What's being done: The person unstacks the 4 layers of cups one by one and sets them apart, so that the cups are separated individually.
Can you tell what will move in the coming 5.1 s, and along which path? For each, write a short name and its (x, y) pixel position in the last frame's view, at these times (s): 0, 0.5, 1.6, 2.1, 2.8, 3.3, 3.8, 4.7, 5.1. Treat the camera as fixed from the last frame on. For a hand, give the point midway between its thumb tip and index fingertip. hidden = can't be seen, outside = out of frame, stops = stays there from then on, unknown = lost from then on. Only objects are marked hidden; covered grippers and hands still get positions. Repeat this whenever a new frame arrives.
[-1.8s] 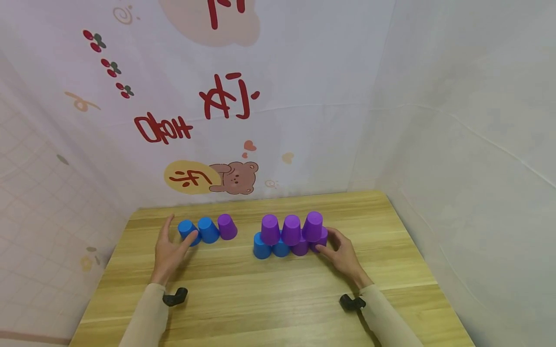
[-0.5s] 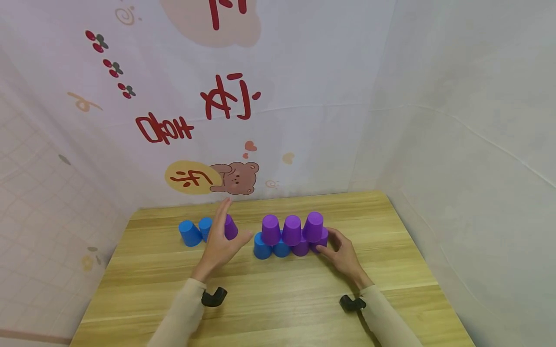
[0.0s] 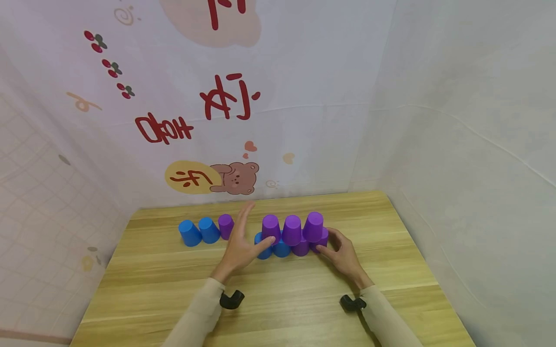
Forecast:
purple plastic cup: (271, 228) (271, 228) (271, 229) (267, 226) (240, 217) (218, 211) (188, 207) (160, 209) (157, 217)
left hand: (263, 221) (272, 225) (273, 226) (269, 223) (238, 213) (213, 207) (182, 202) (150, 204) (147, 210)

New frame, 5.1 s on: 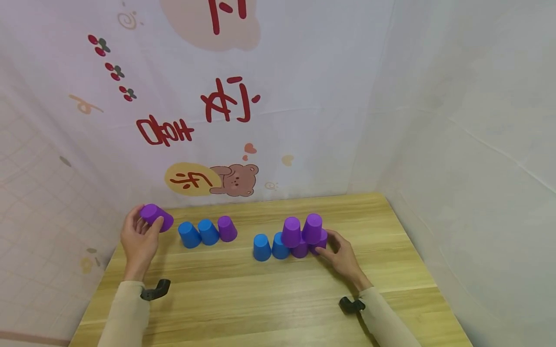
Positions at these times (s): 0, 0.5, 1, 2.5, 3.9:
purple plastic cup: (157, 218) (160, 224) (166, 233) (170, 238) (170, 238)
left hand: (147, 212) (150, 220) (157, 228) (162, 235) (166, 217)

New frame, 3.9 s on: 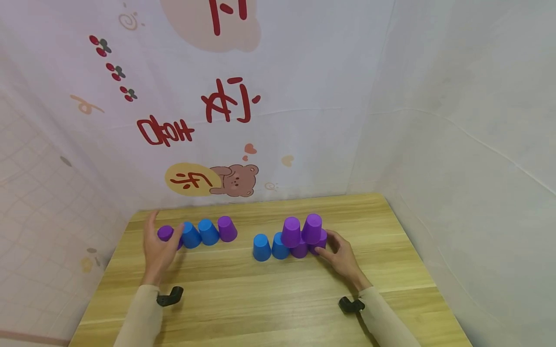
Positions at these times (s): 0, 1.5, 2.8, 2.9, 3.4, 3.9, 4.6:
purple plastic cup: (291, 231) (291, 231) (291, 231) (291, 231) (291, 230) (285, 227) (260, 220)
left hand: (166, 217) (262, 218) (295, 227) (295, 227) (295, 227) (288, 223) (259, 217)

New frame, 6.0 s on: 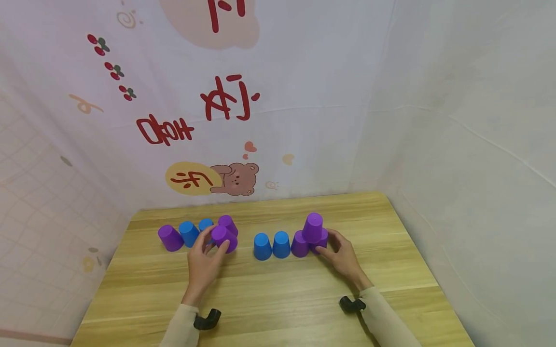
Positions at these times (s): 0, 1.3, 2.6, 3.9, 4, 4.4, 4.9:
left hand: (219, 236) (223, 241) (220, 244) (284, 234) (290, 233) (307, 225) (314, 220)

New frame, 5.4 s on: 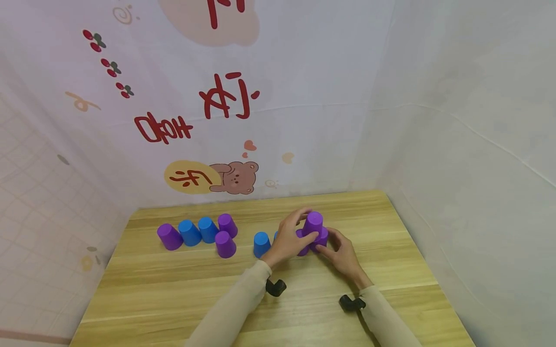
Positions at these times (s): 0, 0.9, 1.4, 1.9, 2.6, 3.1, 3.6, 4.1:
purple plastic cup: (314, 226) (312, 222) (307, 218) (298, 216) (272, 214) (250, 217) (225, 221) (199, 229)
left hand: (317, 221) (316, 218) (311, 215) (300, 214) (272, 212) (248, 215) (221, 219) (195, 226)

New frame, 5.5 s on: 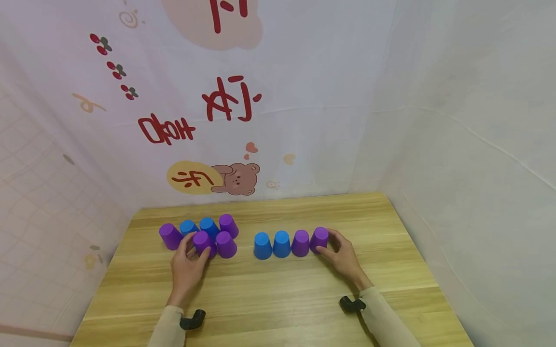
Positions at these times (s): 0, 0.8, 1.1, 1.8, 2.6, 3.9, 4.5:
left hand: (200, 243) (202, 244) (203, 245) (204, 246) (216, 240) (264, 239) (263, 242)

